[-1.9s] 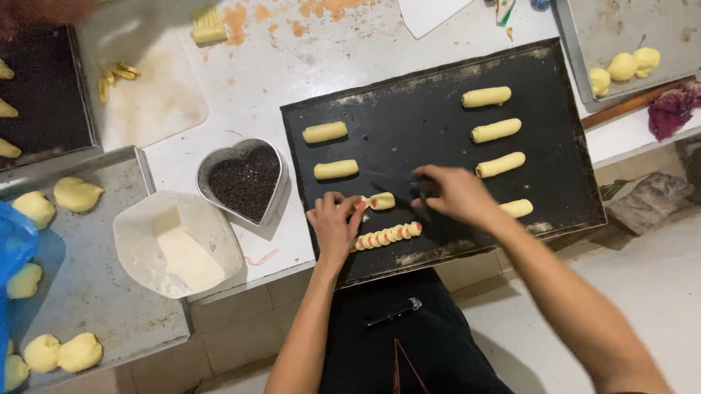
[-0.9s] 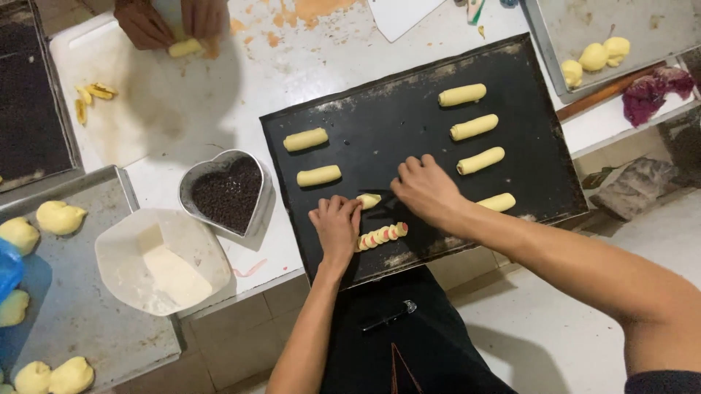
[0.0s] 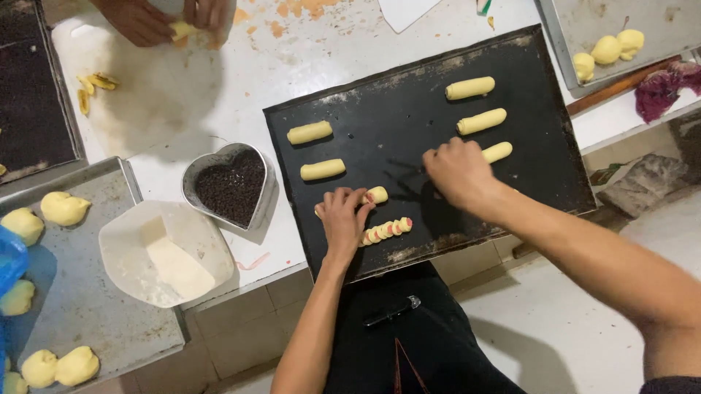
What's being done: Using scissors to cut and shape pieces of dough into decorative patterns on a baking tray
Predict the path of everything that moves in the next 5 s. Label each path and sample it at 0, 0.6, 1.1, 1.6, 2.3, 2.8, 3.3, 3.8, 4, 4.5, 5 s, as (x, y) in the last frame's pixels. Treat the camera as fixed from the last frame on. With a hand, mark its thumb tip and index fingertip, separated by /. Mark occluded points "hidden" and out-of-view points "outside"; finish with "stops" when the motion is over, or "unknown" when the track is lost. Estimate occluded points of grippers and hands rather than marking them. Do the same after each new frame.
black-handled scissors: (422, 182) (369, 194) (420, 183) (394, 190) (414, 184) (430, 184) (416, 183) (421, 182) (457, 162) (453, 166) (412, 137)
left hand: (373, 205)/(366, 193) (362, 203)/(354, 207) (363, 202)/(359, 198) (373, 197)/(373, 199) (390, 201)/(380, 185) (371, 194)/(367, 188) (381, 191)/(380, 194) (390, 194)/(390, 179) (392, 201)/(380, 187) (370, 198)/(366, 195) (393, 201)/(385, 205)
right hand: (446, 193)/(440, 159) (385, 210)/(369, 181) (431, 199)/(419, 171) (418, 181)/(422, 185) (438, 183)/(441, 179) (453, 186)/(439, 169) (428, 178)/(435, 181) (434, 180)/(439, 185) (472, 192)/(465, 145) (460, 193)/(455, 171) (428, 154)/(424, 149)

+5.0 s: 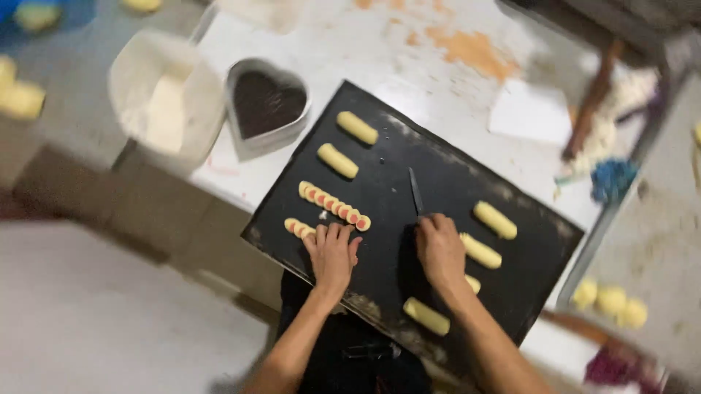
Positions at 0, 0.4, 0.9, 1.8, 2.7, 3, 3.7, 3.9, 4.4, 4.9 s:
left hand: (360, 235)/(352, 232) (364, 231)/(357, 234) (355, 222)/(347, 229) (341, 219)/(335, 219) (356, 219)/(355, 219) (355, 216)/(354, 217) (367, 228)/(357, 221) (362, 226)/(355, 225) (360, 226)/(351, 235) (284, 260)/(270, 254)
right hand: (419, 231)/(420, 225) (365, 225)/(362, 224) (357, 216)/(360, 209) (351, 206)/(345, 202) (361, 221)/(365, 214) (367, 226)/(366, 213) (367, 221)/(358, 193) (365, 218)/(358, 193) (361, 219)/(358, 214) (329, 245)/(317, 212)

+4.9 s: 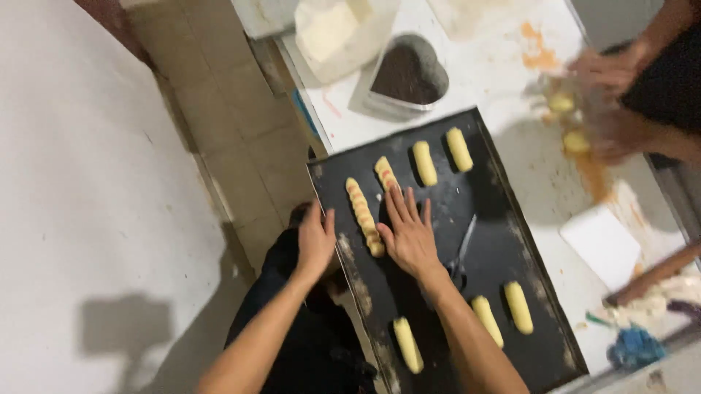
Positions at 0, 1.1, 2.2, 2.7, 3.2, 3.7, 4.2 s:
left hand: (332, 210)/(322, 197) (381, 197)/(404, 172) (352, 209)/(362, 204) (354, 199)/(364, 200) (349, 194)/(374, 190) (351, 234)/(377, 224) (364, 228)/(371, 223)
right hand: (375, 225)/(385, 192) (401, 235)/(420, 214) (363, 241)/(377, 239) (361, 235)/(373, 233) (364, 230)/(388, 229) (366, 242)/(380, 239) (374, 244)/(377, 242)

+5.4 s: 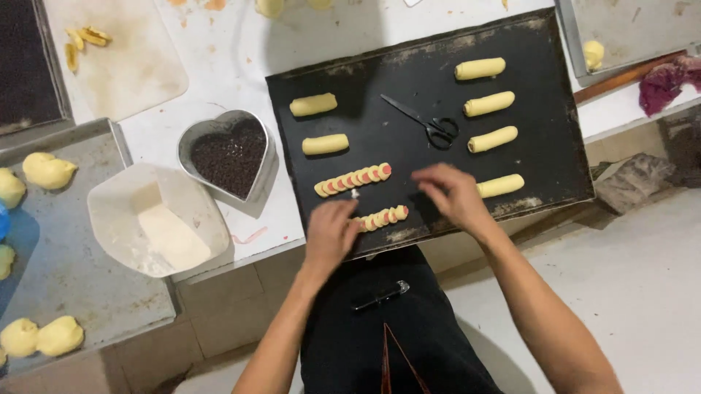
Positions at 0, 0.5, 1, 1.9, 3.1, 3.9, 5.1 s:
left hand: (361, 224)/(358, 201) (392, 235)/(379, 192) (371, 228)/(367, 209) (350, 255)/(338, 261) (401, 232)/(398, 232) (392, 228)/(386, 220) (318, 160)/(314, 136)
right hand: (420, 186)/(412, 177) (409, 213)/(409, 192) (377, 226)/(375, 213) (386, 259)/(354, 241) (411, 216)/(401, 213) (408, 212)/(398, 209) (385, 168)/(381, 150)

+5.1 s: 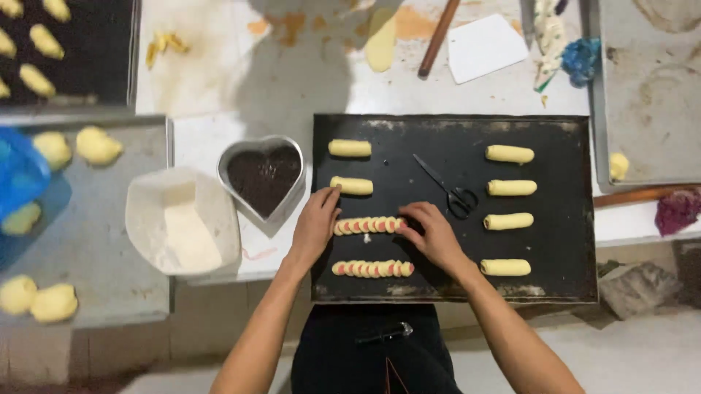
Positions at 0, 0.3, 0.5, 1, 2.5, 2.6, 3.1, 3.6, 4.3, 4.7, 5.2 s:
black-handled scissors: (448, 189) (448, 189) (448, 189) (448, 191) (374, 192) (374, 191) (366, 191) (377, 186) (377, 188) (404, 181) (393, 192)
sausage dough roll: (352, 186) (358, 187) (368, 191) (363, 192) (359, 196) (358, 196) (355, 194) (366, 191) (364, 194) (371, 192) (373, 193)
left hand: (339, 207)/(341, 185) (344, 193)/(348, 178) (356, 198)/(357, 180) (339, 200)/(334, 177) (337, 195)/(342, 184) (340, 194)/(344, 183) (327, 188)/(329, 195) (343, 190)/(340, 185) (342, 188)/(343, 187) (347, 198)/(345, 172) (363, 194)/(366, 191)
right hand: (398, 230)/(399, 213) (366, 193)/(364, 179) (382, 202)/(381, 182) (455, 212)/(462, 189) (388, 192)/(390, 194) (387, 196)/(389, 198) (385, 208)/(372, 175) (386, 206)/(378, 170) (391, 207)/(378, 180) (422, 202)/(410, 169) (415, 192)/(416, 193)

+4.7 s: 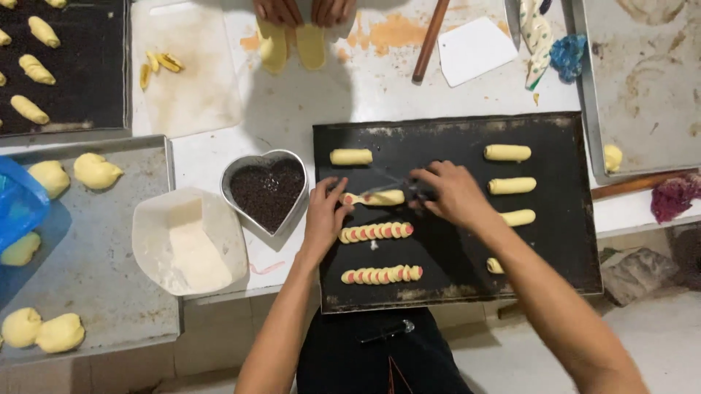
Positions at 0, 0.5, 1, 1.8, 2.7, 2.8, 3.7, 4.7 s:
black-handled scissors: (406, 185) (395, 197) (401, 195) (385, 196) (401, 195) (398, 196) (417, 197) (409, 194)
left hand: (352, 206)/(347, 180) (366, 201)/(369, 198) (376, 203)/(373, 189) (362, 203)/(357, 199) (371, 198)/(370, 200) (370, 197)/(371, 204) (374, 200)/(362, 184) (384, 194)/(383, 200)
right hand: (426, 205)/(412, 174) (417, 195)/(418, 196) (420, 195)/(424, 193) (391, 211)/(390, 182) (427, 193)/(426, 196) (422, 194)/(424, 199) (418, 210)/(416, 179) (439, 201)/(428, 188)

